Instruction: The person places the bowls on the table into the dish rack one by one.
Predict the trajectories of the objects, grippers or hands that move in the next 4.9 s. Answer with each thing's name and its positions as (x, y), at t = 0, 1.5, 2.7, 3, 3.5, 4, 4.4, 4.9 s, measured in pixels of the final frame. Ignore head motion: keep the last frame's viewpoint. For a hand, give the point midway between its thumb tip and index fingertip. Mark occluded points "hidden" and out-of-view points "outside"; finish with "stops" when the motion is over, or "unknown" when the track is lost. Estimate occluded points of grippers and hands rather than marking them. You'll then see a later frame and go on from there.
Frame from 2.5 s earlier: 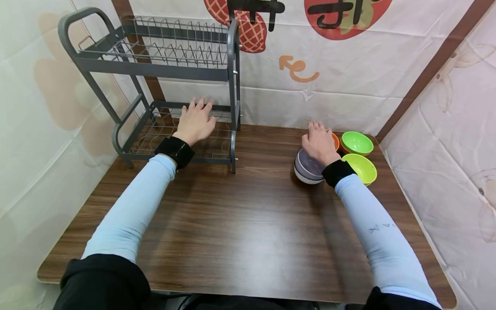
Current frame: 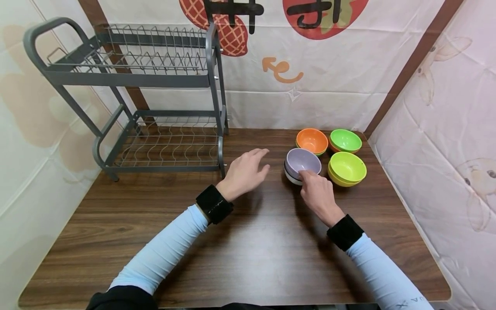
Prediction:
light purple bowl: (303, 162) (262, 149) (220, 146) (202, 144) (176, 139) (157, 132) (149, 123) (145, 117)
left hand: (258, 157) (243, 156) (209, 149) (194, 148) (168, 144) (148, 134) (141, 126) (137, 116)
right hand: (291, 177) (252, 166) (209, 164) stops

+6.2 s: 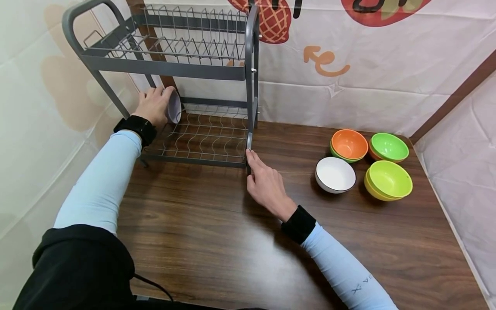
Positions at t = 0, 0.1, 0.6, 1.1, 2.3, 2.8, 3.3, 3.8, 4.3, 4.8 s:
left hand: (159, 102) (158, 102) (158, 103) (161, 102) (242, 160) (266, 164) (295, 163) (311, 165) (310, 164) (302, 161)
right hand: (240, 161) (240, 161) (240, 161) (240, 161) (260, 178) (273, 173) (308, 176) (321, 188) (323, 192) (321, 189)

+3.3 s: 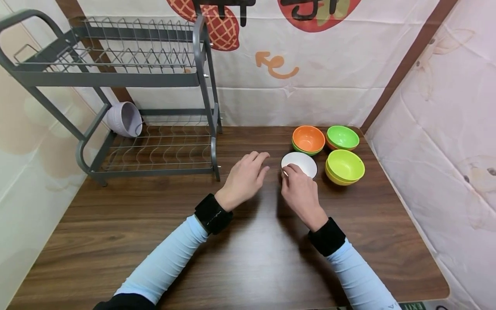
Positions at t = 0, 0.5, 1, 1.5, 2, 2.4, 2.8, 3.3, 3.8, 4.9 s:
white bowl with dark rim: (299, 166) (299, 166) (300, 168) (298, 169) (293, 160) (284, 154) (274, 151) (264, 148) (254, 147) (200, 143)
left hand: (258, 162) (273, 163) (272, 161) (264, 159) (256, 157) (253, 157) (252, 156) (246, 152) (240, 152) (188, 150)
right hand: (271, 173) (285, 182) (287, 186) (285, 183) (280, 177) (271, 172) (262, 169) (251, 168) (240, 168) (212, 167)

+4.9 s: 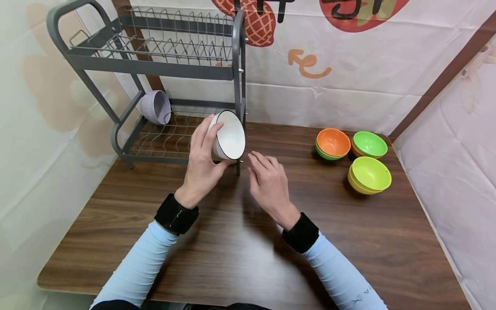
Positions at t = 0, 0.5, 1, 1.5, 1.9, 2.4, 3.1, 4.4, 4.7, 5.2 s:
white bowl with dark rim: (228, 136) (202, 128) (187, 121) (172, 106) (178, 108) stops
left hand: (218, 142) (194, 134) (179, 125) (162, 106) (170, 108) (172, 109) (171, 108) (214, 141) (237, 152) (271, 148)
right hand: (239, 161) (229, 164) (229, 168) (229, 170) (229, 170) (226, 175) (227, 173) (245, 168) (266, 166) (329, 174)

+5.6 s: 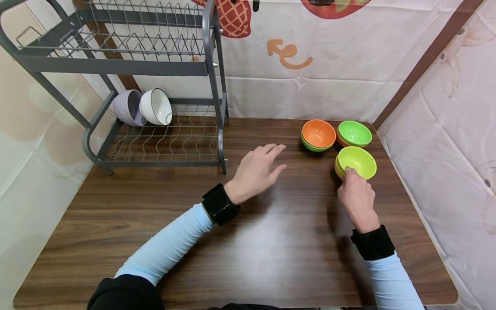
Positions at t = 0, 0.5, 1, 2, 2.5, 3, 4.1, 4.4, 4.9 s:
lime green bowl: (357, 163) (356, 162) (357, 158) (329, 149) (316, 146) (301, 142) (268, 137) (258, 136) (223, 133)
left hand: (275, 156) (274, 158) (271, 154) (268, 148) (271, 149) (273, 151) (253, 140) (244, 138) (217, 138)
right hand: (335, 178) (335, 174) (339, 168) (313, 161) (301, 160) (287, 158) (252, 153) (243, 154) (232, 156)

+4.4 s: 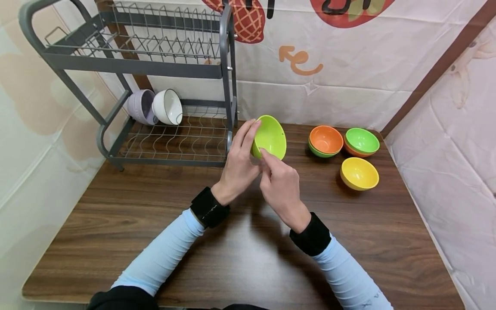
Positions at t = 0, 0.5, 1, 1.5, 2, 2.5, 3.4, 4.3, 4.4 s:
lime green bowl: (268, 139) (234, 134) (195, 127) (188, 111) (193, 110) stops
left hand: (254, 140) (227, 139) (190, 133) (181, 114) (185, 110) (187, 110) (187, 107) (230, 164) (236, 165)
right hand: (252, 156) (241, 157) (231, 161) (227, 167) (224, 170) (224, 170) (225, 168) (242, 167) (247, 165)

